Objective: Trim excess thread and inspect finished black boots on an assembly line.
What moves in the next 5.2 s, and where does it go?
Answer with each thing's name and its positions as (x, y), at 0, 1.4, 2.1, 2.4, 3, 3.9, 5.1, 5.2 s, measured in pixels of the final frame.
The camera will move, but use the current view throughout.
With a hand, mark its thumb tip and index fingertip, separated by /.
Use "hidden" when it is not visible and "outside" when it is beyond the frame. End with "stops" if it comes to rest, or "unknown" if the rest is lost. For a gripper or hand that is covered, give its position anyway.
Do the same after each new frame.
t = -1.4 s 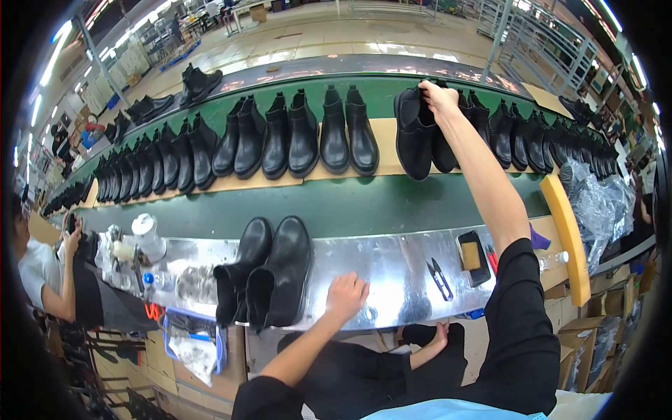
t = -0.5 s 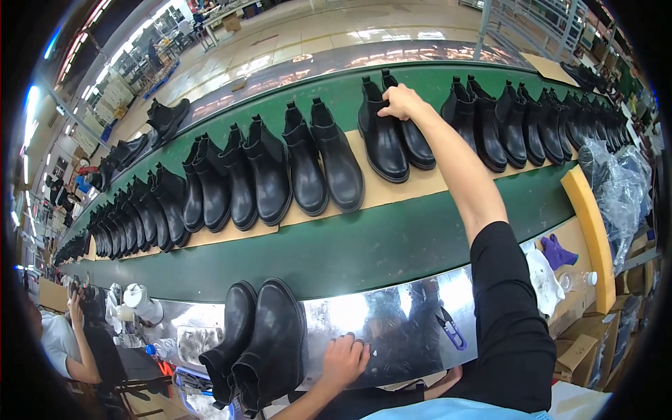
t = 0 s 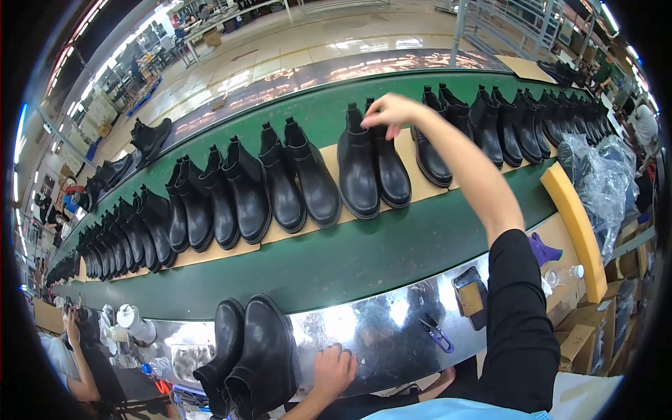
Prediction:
black ankle boot: (458, 121) (346, 360) (350, 358) (354, 366) (349, 366) (339, 384) (349, 379) (349, 379)
black ankle boot: (430, 149) (387, 375) (395, 343) (395, 343) (395, 343) (395, 343) (412, 343) (411, 343)
purple thread snips: (437, 335) (437, 335) (436, 329) (442, 333) (454, 332) (418, 395) (466, 326) (466, 327)
left hand: (358, 358)/(350, 359) (379, 378)/(321, 357) (374, 372)/(335, 357) (380, 381)/(341, 367) (369, 381)/(337, 367) (350, 391)/(343, 392) (401, 382)/(391, 379) (397, 384)/(388, 379)
right hand: (377, 126)/(384, 122) (416, 330)/(415, 322) (438, 327)/(445, 315) (444, 330)/(449, 324) (446, 329)/(458, 315) (400, 397)/(414, 375) (460, 319)/(458, 318) (461, 319)/(457, 318)

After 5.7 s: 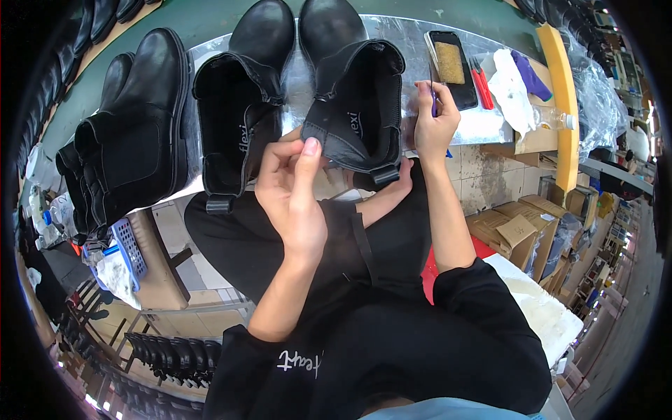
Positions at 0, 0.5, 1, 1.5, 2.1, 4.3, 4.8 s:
black ankle boot: (350, 92) (354, 97) (364, 78) (353, 82) (357, 83) (406, 101) (408, 101)
purple thread snips: (432, 94) (430, 95) (431, 93) (425, 91) (424, 90) (418, 63) (417, 62)
left hand: (310, 145)/(309, 142) (322, 151)/(342, 121) (368, 153)/(357, 144) (334, 197)/(318, 215) (374, 162)/(343, 101) (395, 180)/(417, 146) (411, 181)/(428, 160)
right hand: (419, 84)/(420, 88) (417, 85)/(420, 88) (418, 83)/(420, 88) (414, 85)/(417, 87) (412, 85)/(415, 88) (423, 88)/(432, 85) (425, 94)/(434, 91)

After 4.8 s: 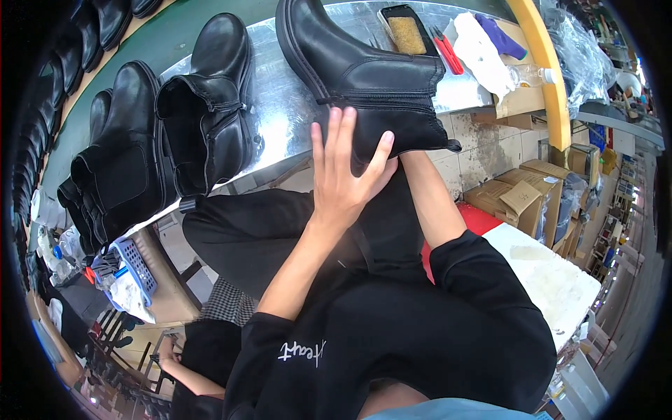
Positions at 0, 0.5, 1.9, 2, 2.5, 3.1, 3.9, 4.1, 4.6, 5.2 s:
black ankle boot: (210, 107) (210, 107) (214, 101) (212, 100) (209, 93) (214, 105) (237, 121) (236, 123) (234, 127) (230, 112)
black ankle boot: (362, 82) (319, 94) (271, 95) stops
purple thread snips: (375, 43) hidden (392, 71) (392, 71) (391, 68) (387, 68) stops
left hand: (385, 160)/(393, 135) (347, 167)/(336, 145) (303, 147)/(257, 129) (311, 142)/(257, 128) (291, 133)/(246, 128) (306, 155)/(255, 140) (284, 162)/(215, 147) (286, 164)/(215, 150) (293, 172)/(219, 157) (310, 164)/(218, 148)
right hand: (388, 72)/(397, 68) (378, 68)/(383, 66) (380, 62)/(384, 67) (380, 62)/(384, 65) (381, 59)/(384, 62) (376, 62)/(381, 61) (376, 66)/(382, 69) (376, 67)/(382, 70) (375, 65)/(381, 68) (372, 70)/(382, 68)

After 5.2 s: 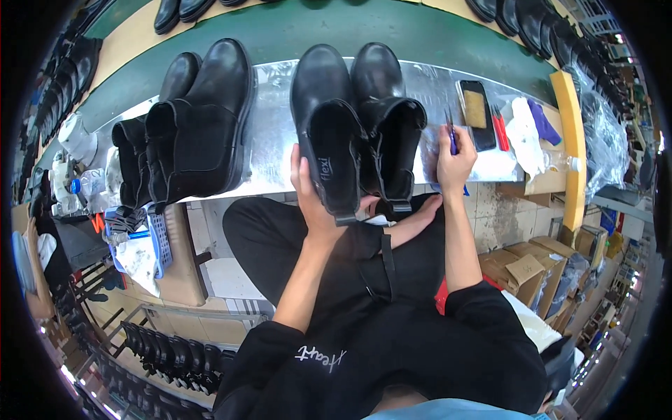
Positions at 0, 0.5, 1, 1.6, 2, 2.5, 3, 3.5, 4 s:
black ankle boot: (328, 128) (326, 134) (326, 133) (291, 118) (278, 154) stops
black ankle boot: (388, 124) (388, 124) (388, 124) (388, 124) (399, 147) (406, 163) (400, 158) stops
purple thread snips: (452, 134) (451, 133) (452, 134) (453, 116) (463, 141) (464, 154) (423, 190) (419, 183) (417, 184)
left hand: (375, 197)/(305, 156) (373, 195)/(306, 157) (372, 214)/(306, 163) (297, 179)/(267, 158) (396, 190)/(371, 178) (372, 188)/(374, 182) (375, 197)/(379, 186) stops
right hand: (441, 130)/(448, 131) (440, 130)/(448, 129) (441, 129)/(448, 129) (410, 113)/(429, 106) (427, 126)/(452, 146) (428, 169)/(452, 143) (425, 207)/(419, 162) stops

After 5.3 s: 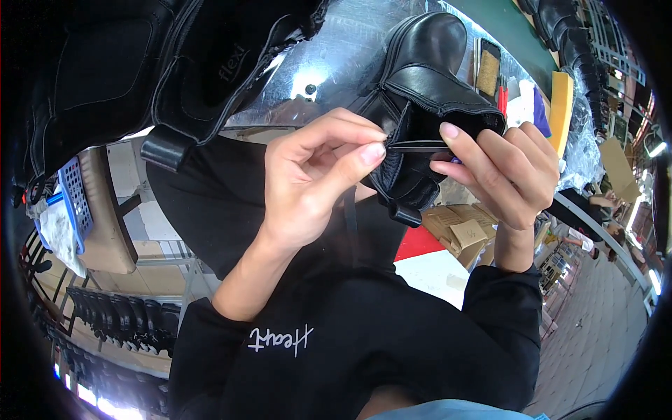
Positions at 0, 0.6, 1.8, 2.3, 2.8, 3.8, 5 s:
black ankle boot: (229, 65) (229, 65) (430, 37) (412, 5) outside hidden hidden
black ankle boot: (425, 102) (442, 110) (447, 98) (444, 44) hidden hidden hidden
purple thread snips: (433, 149) (527, 116) (459, 81) (461, 91) (449, 103) (452, 109) (450, 95)
black ankle boot: hidden hidden outside outside outside outside (594, 30)
left hand: (375, 157)/(384, 141) (355, 185)/(351, 167) (384, 144)/(381, 126) (422, 26)/(411, 16) unknown
right hand: (439, 163)/(447, 128) (520, 125)/(524, 103) (457, 74)/(462, 74) (463, 82)/(462, 81) (444, 93)/(447, 89) (446, 101)/(445, 88) (447, 82)/(448, 82)

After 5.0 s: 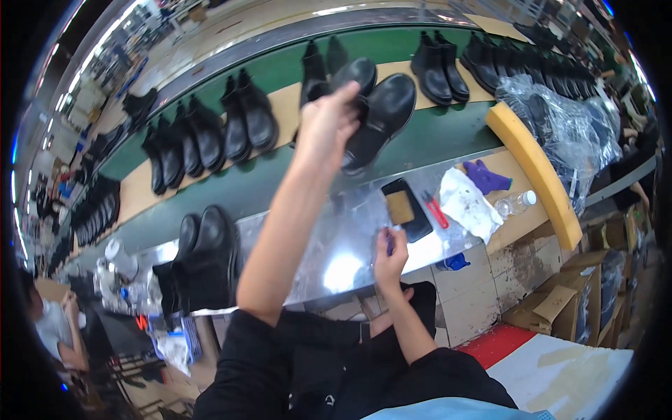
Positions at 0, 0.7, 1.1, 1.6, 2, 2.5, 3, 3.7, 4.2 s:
purple thread snips: (390, 241) (399, 228) (394, 231) (396, 229) (393, 230) (393, 231) (395, 233) (392, 229) (392, 226)
black ankle boot: (349, 89) (251, 276) (288, 251) (297, 266) (293, 270) (288, 271) (294, 272) (284, 263) (282, 262)
black ankle boot: (380, 121) (313, 255) (313, 255) (313, 255) (313, 255) (313, 255) (313, 255) (313, 255) (315, 262)
left hand: (356, 84)/(359, 92) (294, 293)/(281, 254) (307, 298)/(270, 269) (320, 305)/(275, 281) (318, 301)/(275, 280) (306, 301)/(277, 283) (304, 297)/(275, 283) (304, 290)/(266, 274) (347, 293)/(304, 271)
right hand: (380, 236)/(385, 233) (389, 225)/(394, 221) (385, 226)/(390, 223) stops

